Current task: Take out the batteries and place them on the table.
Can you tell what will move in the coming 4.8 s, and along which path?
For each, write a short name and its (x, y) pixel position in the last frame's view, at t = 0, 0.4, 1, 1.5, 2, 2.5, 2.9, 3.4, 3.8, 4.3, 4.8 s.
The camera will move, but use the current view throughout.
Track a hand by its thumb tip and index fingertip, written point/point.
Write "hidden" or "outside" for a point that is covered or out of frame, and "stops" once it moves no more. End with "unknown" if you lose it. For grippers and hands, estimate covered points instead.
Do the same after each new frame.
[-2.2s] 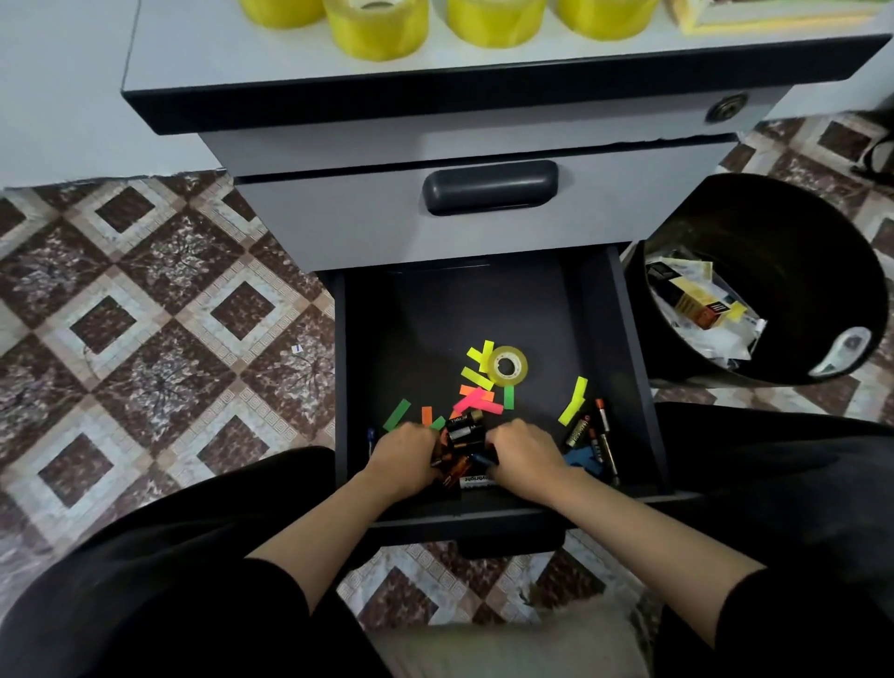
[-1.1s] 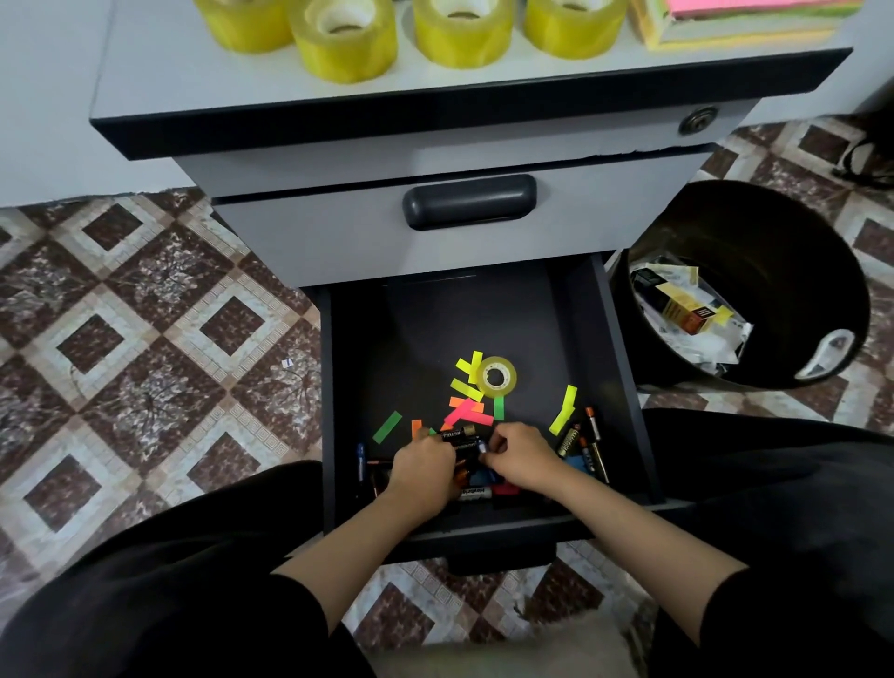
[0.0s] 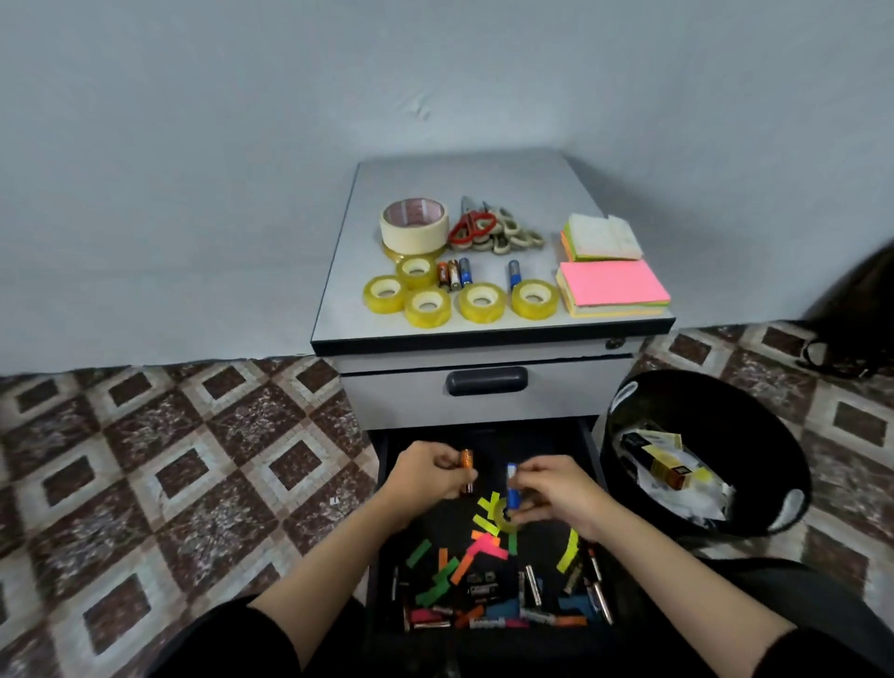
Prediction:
orange battery: (467, 467) (481, 311) (473, 271) stops
blue and silver battery: (513, 486) (544, 347) (539, 256) (501, 266) (485, 268) stops
white and gold battery: (534, 586) (534, 586) (534, 586) (534, 586) (534, 586) (534, 586) (534, 586) (531, 577) (530, 570) (514, 575) (512, 573)
left hand: (474, 477)/(470, 470) (490, 319)/(486, 297) (486, 260)/(478, 250) (475, 253)/(457, 247) (452, 261)/(449, 258) (462, 390)/(459, 399) (446, 511)/(443, 518) (443, 568)/(443, 566) (474, 593)/(468, 564) (472, 590)/(475, 571) (468, 582)/(466, 567)
right hand: (509, 482)/(505, 482) (540, 340)/(543, 335) (534, 250)/(541, 245) (490, 253)/(496, 250) (495, 247)/(498, 247) (495, 379)/(492, 383) (506, 504)/(505, 506) (524, 569)/(514, 568) (520, 579)/(538, 565) (517, 582)/(521, 570) (515, 578)/(517, 577)

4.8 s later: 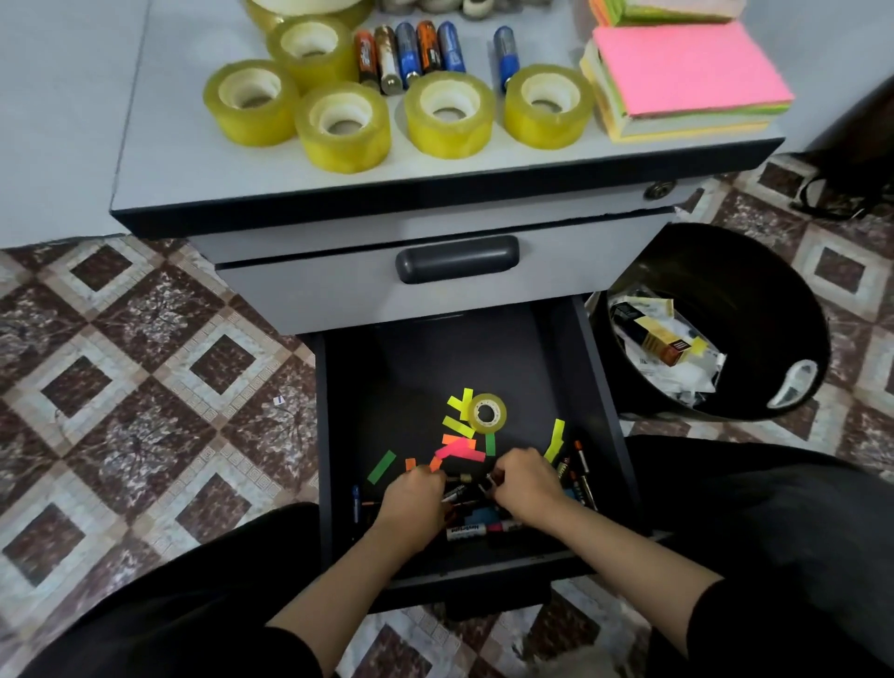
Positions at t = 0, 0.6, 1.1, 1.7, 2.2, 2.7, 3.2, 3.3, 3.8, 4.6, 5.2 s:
black and silver battery: (453, 493) (455, 443) (482, 320) outside (484, 55) (478, 51) stops
white and gold battery: (493, 481) (504, 438) (566, 300) (664, 138) (666, 70) (528, 53) (521, 44) stops
left hand: (444, 495)/(439, 477) (459, 467)/(456, 464) (491, 334)/(489, 329) outside (492, 32)/(487, 18) outside (358, 6)/(359, 12) (376, 3)/(362, 26) (436, 419)/(429, 440) (422, 515)/(422, 516) (405, 523)/(408, 522)
right hand: (496, 484)/(497, 482) (496, 445)/(488, 435) (545, 309)/(544, 255) (633, 155)/(644, 99) (634, 87)/(660, 29) outside outside outside (490, 415)/(485, 422) (544, 496)/(534, 503) (521, 510)/(503, 516)

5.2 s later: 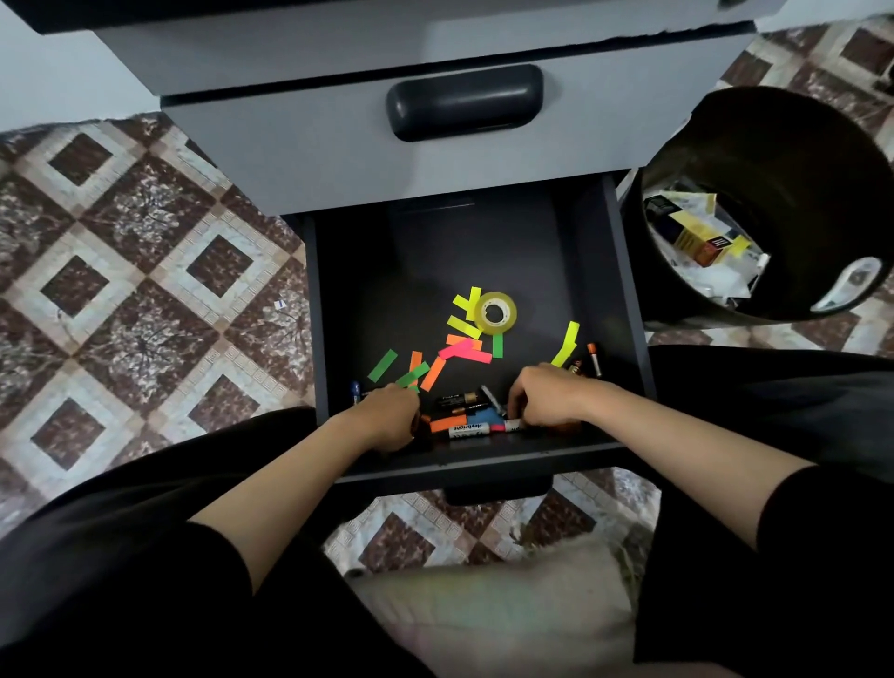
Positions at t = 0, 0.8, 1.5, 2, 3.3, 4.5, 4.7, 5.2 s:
pair of gold and brown batteries: (411, 435) (419, 430) (429, 428) (432, 374) outside outside outside outside
white battery: hidden hidden hidden (504, 379) outside outside outside outside
left hand: (407, 420)/(411, 421) (416, 419)/(422, 414) (437, 427)/(432, 424) (437, 372)/(438, 384) outside outside outside outside
right hand: (526, 411)/(508, 417) (531, 412)/(517, 421) (536, 406)/(527, 417) (508, 386)/(508, 391) outside outside outside outside

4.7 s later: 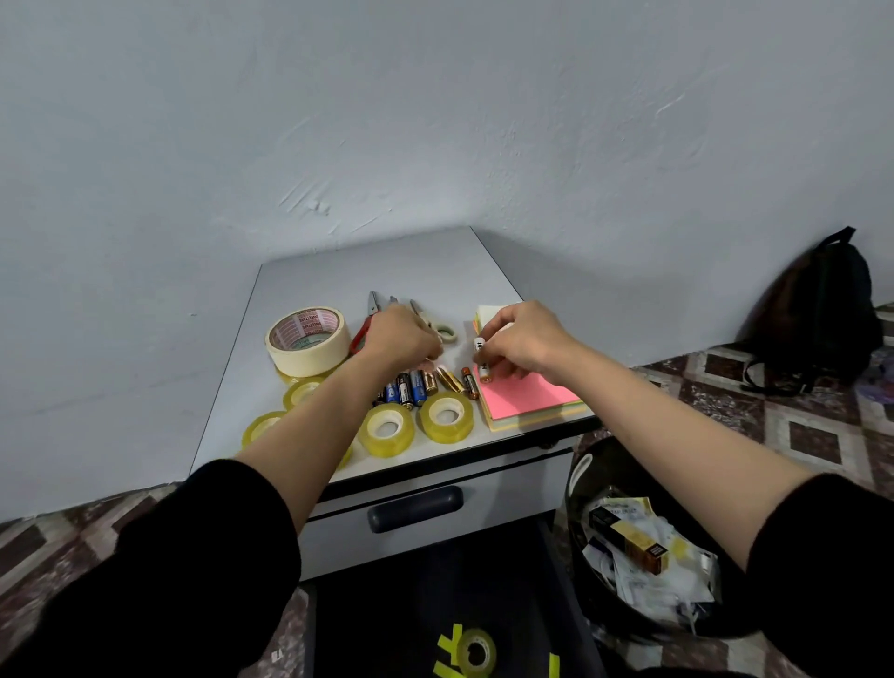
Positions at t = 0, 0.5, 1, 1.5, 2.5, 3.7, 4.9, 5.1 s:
white battery: (482, 356) (467, 366) (453, 375) (453, 373) (452, 367) (446, 394) stops
left hand: (431, 351)/(433, 350) (397, 348)/(401, 353) (400, 352)/(403, 359) (403, 358)/(407, 364) (407, 369)/(407, 372) outside outside outside
right hand: (477, 363)/(482, 347) (449, 353)/(451, 345) (455, 350)/(453, 346) (467, 381)/(461, 359) (427, 382)/(458, 345) outside outside outside

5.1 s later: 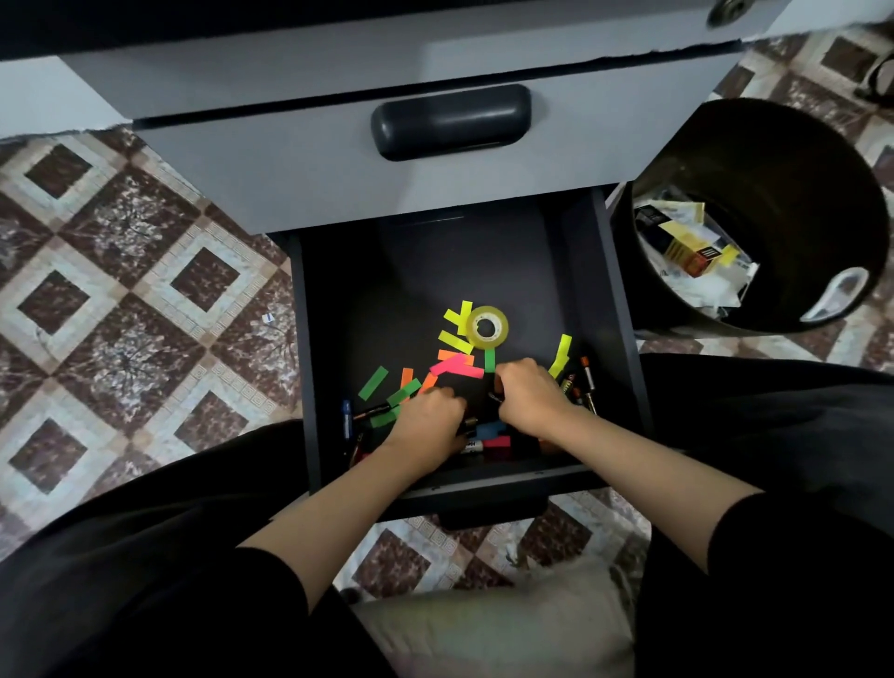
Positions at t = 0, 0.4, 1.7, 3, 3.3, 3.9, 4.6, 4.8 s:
bunch of black batteries: (467, 424) (455, 416) (435, 399) hidden (421, 413) (398, 211) outside outside
bunch of white batteries: (474, 446) (474, 446) (466, 442) (494, 408) (496, 392) (551, 186) outside outside
left hand: (464, 424)/(456, 402) (446, 418)/(444, 405) (438, 408)/(439, 399) (422, 414)/(421, 411) (430, 429)/(421, 420) (432, 195)/(430, 193) outside outside
right hand: (512, 402)/(504, 389) (507, 403)/(498, 390) (480, 432)/(477, 428) (494, 408)/(510, 420) (492, 396)/(500, 399) (531, 202)/(517, 196) outside outside

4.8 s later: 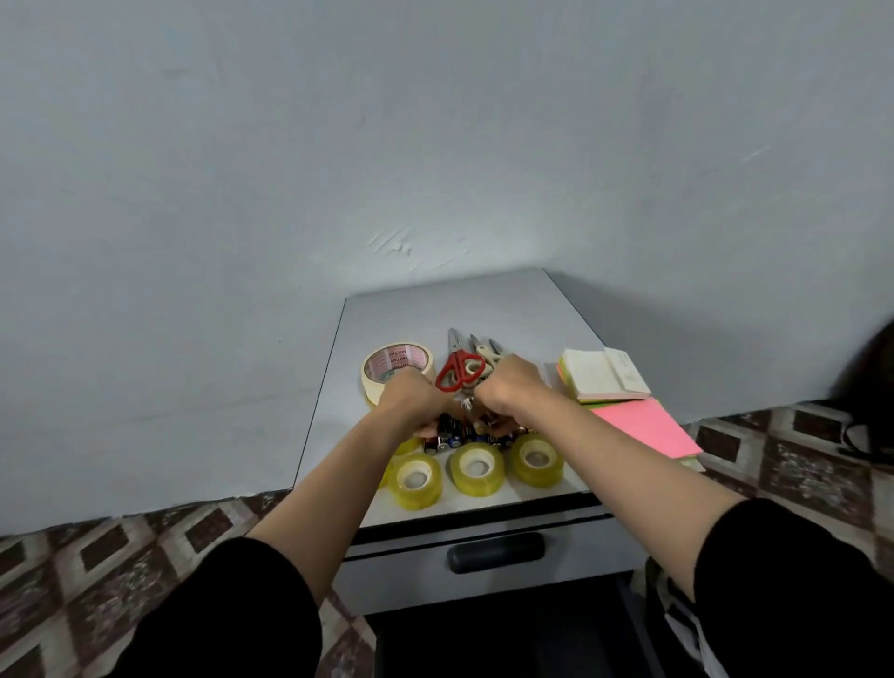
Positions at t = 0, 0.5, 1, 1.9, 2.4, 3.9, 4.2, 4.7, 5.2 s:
left hand: (467, 412)/(448, 410) (449, 414)/(442, 413) (450, 418)/(450, 416) outside outside outside outside outside outside
right hand: (470, 398)/(479, 391) (478, 391)/(488, 384) (481, 413)/(483, 414) outside outside outside outside outside outside

